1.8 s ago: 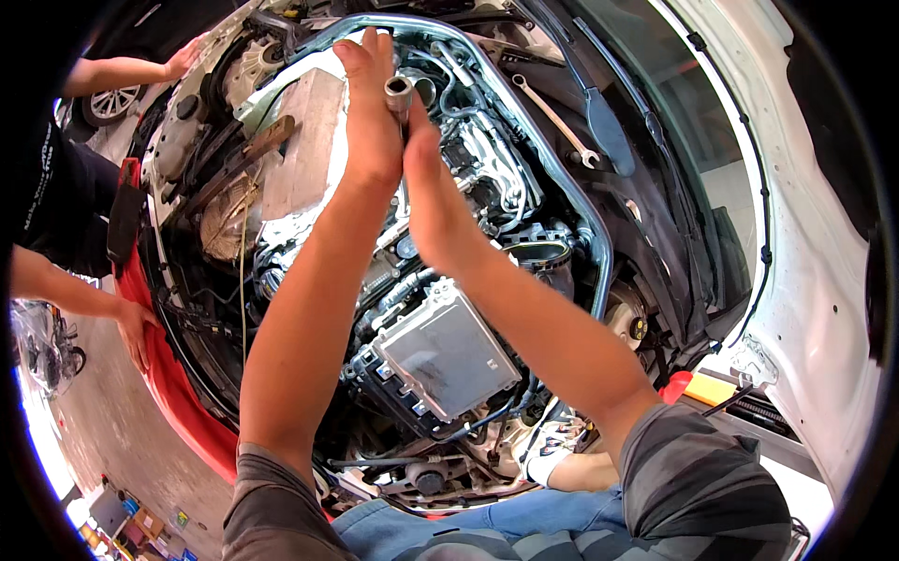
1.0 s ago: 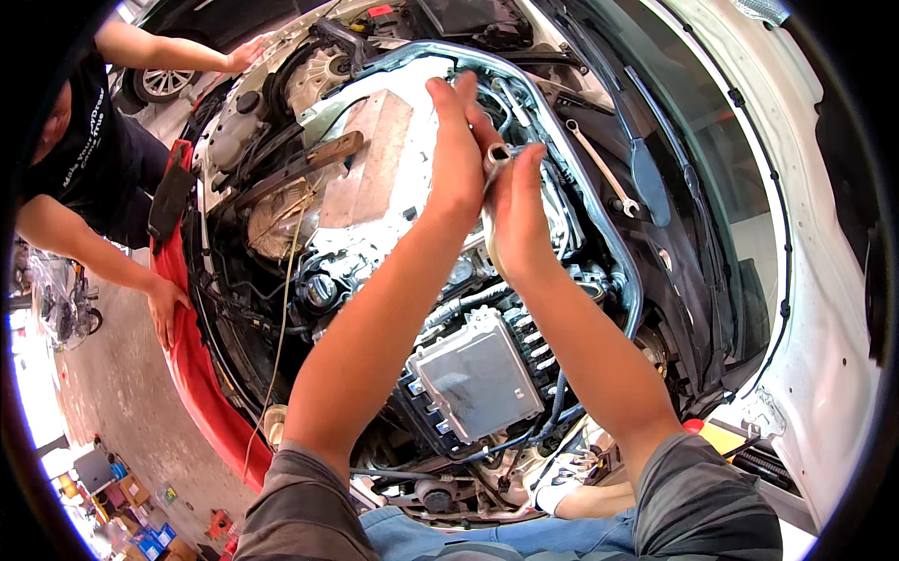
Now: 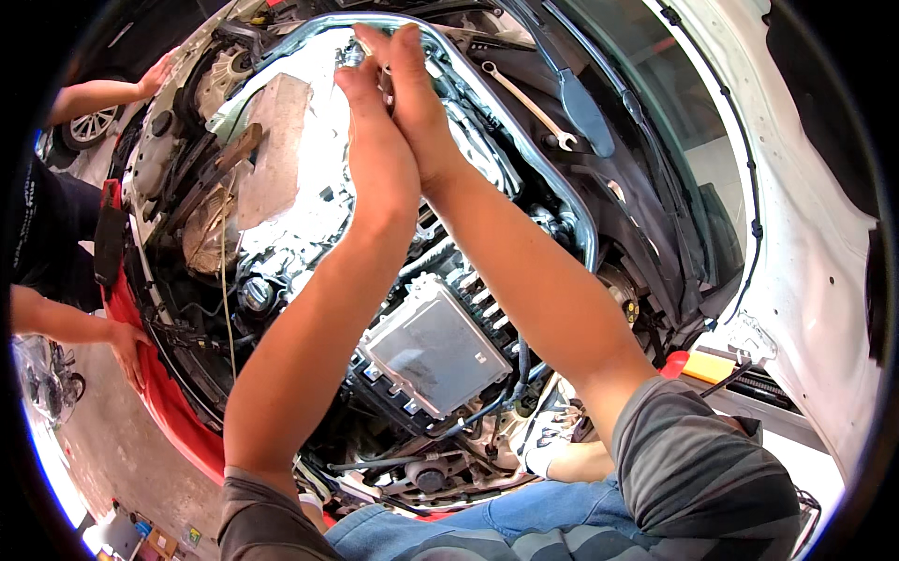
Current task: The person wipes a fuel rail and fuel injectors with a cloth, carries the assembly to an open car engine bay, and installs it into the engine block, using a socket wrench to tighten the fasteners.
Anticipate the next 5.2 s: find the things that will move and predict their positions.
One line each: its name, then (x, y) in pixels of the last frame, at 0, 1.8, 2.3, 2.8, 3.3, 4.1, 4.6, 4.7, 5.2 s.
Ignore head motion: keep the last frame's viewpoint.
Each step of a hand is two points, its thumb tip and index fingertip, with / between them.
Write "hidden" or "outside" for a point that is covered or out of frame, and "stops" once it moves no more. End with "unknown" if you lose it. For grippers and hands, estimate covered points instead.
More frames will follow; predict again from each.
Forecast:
long steel socket extension bar: (386, 87) (388, 141) (384, 116) (407, 132) (375, 188) (330, 219) (309, 189) (317, 178) (270, 180)
left hand: (342, 70)/(383, 64) (399, 129)/(394, 126) (389, 150)/(384, 126) (320, 280)/(316, 264) (308, 265)/(313, 265) (310, 251)/(310, 255) (309, 240)/(305, 241) (286, 229)/(285, 215) (294, 145)/(320, 158)
right hand: (413, 30)/(361, 43) (415, 119)/(396, 99) (360, 116)/(383, 107) (383, 144)/(385, 151) (357, 193)/(356, 196) (318, 243)/(320, 237) (290, 220)/(311, 213) (288, 215)/(312, 211) (304, 131)/(280, 113)

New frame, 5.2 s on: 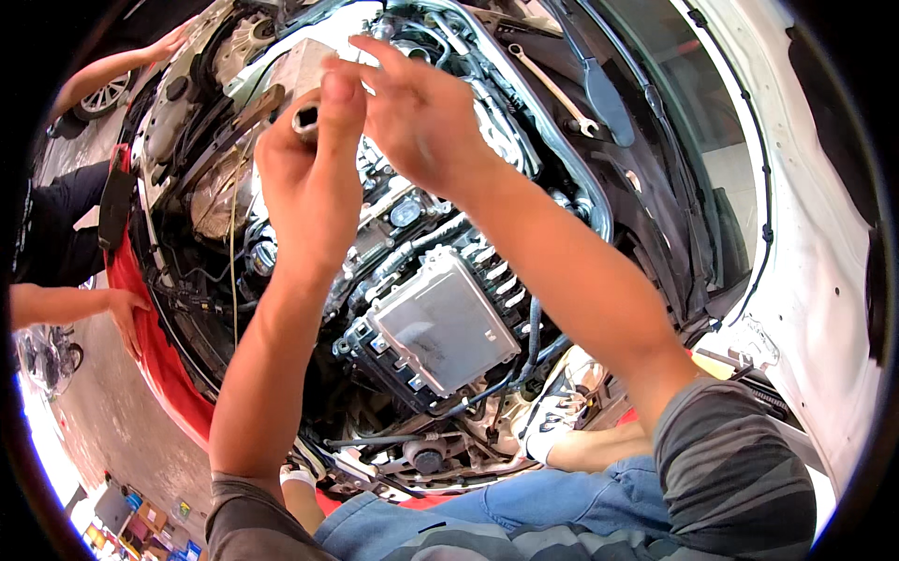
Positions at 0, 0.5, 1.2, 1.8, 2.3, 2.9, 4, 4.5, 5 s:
long steel socket extension bar: (308, 123) (310, 144) (361, 186) (318, 128) (332, 123) (336, 140) (316, 137) (352, 166) (395, 181)
steel ratchet handle: hidden hidden hidden (661, 177) (446, 83) (452, 79) (399, 69) (424, 59) (409, 53)
left hand: (341, 86)/(360, 109) (215, 115)/(308, 23) (364, 163)/(363, 177) (281, 124)/(354, 139) (287, 143)/(377, 138) (268, 109)/(395, 152) (275, 74)/(385, 160) (362, 217)/(364, 193) (361, 232)/(364, 209)
right hand: (344, 82)/(316, 68) (346, 69)/(303, 41) (593, 155)/(595, 139) (649, 153)/(647, 173) (353, 78)/(476, 135) (349, 78)/(475, 113) (333, 135)/(389, 77) (414, 122)/(416, 71) (407, 140)/(396, 88)

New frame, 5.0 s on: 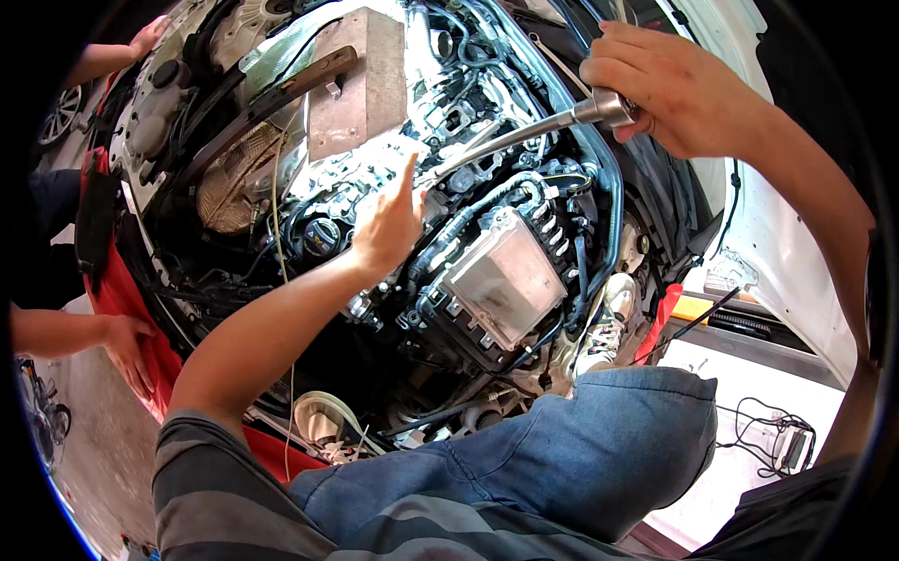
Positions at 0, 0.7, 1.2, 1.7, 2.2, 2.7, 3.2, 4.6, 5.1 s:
long steel socket extension bar: (503, 142) (486, 116) (480, 123) (484, 118) (467, 124) (486, 125) (475, 128) (479, 125) (468, 127)
steel ratchet handle: (618, 59) (606, 50) (666, 145) (623, 64) (595, 50) (648, 91) (613, 71) (617, 68) (592, 71)
left hand: (419, 201)/(415, 179) (389, 193)/(384, 196) (395, 172)/(394, 173) (400, 173)/(396, 178) (399, 173)/(396, 175) (403, 171)/(396, 171) (400, 170)/(395, 172) (399, 162)/(397, 166) (396, 161)/(394, 166)
right hand: (607, 111)/(595, 74) (581, 76)/(607, 68) (580, 68)/(608, 89) (584, 85)/(595, 66) (577, 75)/(575, 52) (579, 74)/(602, 78) (573, 79)/(595, 73) (581, 82)/(591, 80) (570, 106)/(578, 86)

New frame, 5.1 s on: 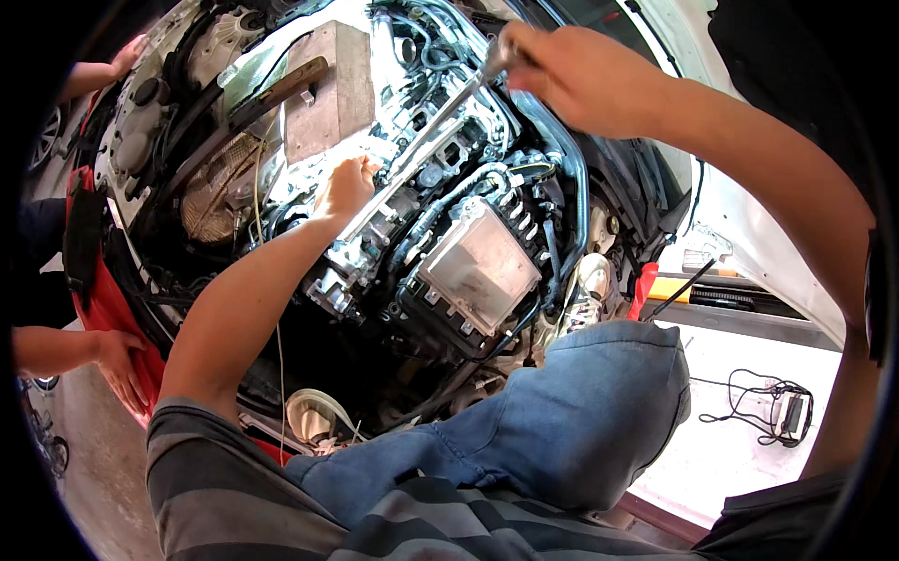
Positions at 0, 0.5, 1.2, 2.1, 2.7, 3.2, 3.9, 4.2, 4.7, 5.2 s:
long steel socket extension bar: (437, 122) (437, 120) (434, 127) (439, 111) (442, 142) (442, 118) (435, 140) (434, 151) (443, 120) (442, 123)
steel ratchet handle: (541, 59) (546, 56) (531, 63) (571, 59) (551, 54) (612, 118) (534, 62) (537, 71) (568, 72) (605, 131)
right hand: (523, 91)/(530, 74) (521, 78)/(530, 66) (516, 79)/(521, 65) (499, 52)/(536, 68) (453, 75)/(517, 83) (476, 56)/(534, 80) (486, 86)/(537, 77) (490, 125)/(513, 87) (480, 58)/(535, 80) (456, 61)/(529, 91)

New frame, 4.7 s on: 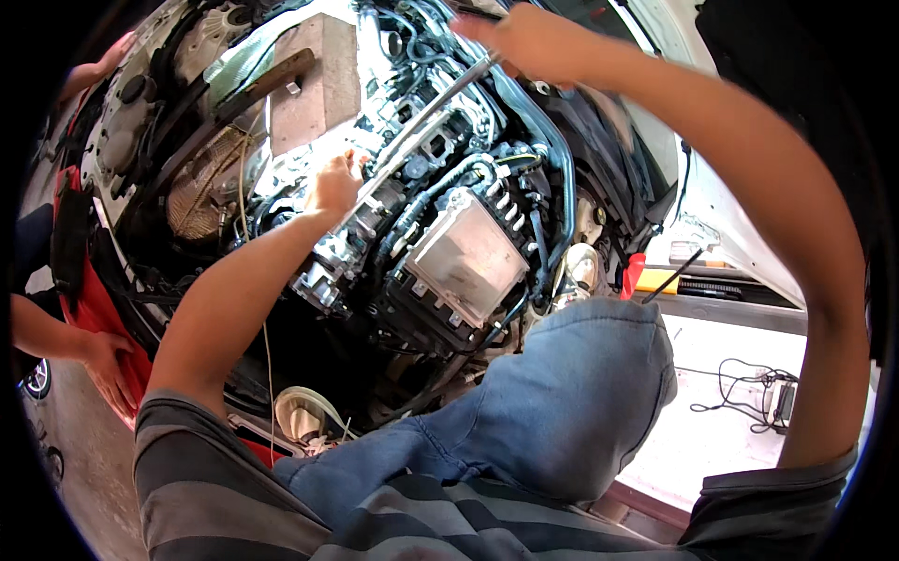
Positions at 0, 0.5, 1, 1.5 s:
long steel socket extension bar: (428, 109) (428, 113) (427, 128) (417, 131)
steel ratchet handle: (555, 59) (593, 116) (538, 60) (525, 57)
right hand: (466, 45)/(522, 67) (442, 48)/(515, 78) (468, 99)/(516, 61) (450, 75)/(504, 63)

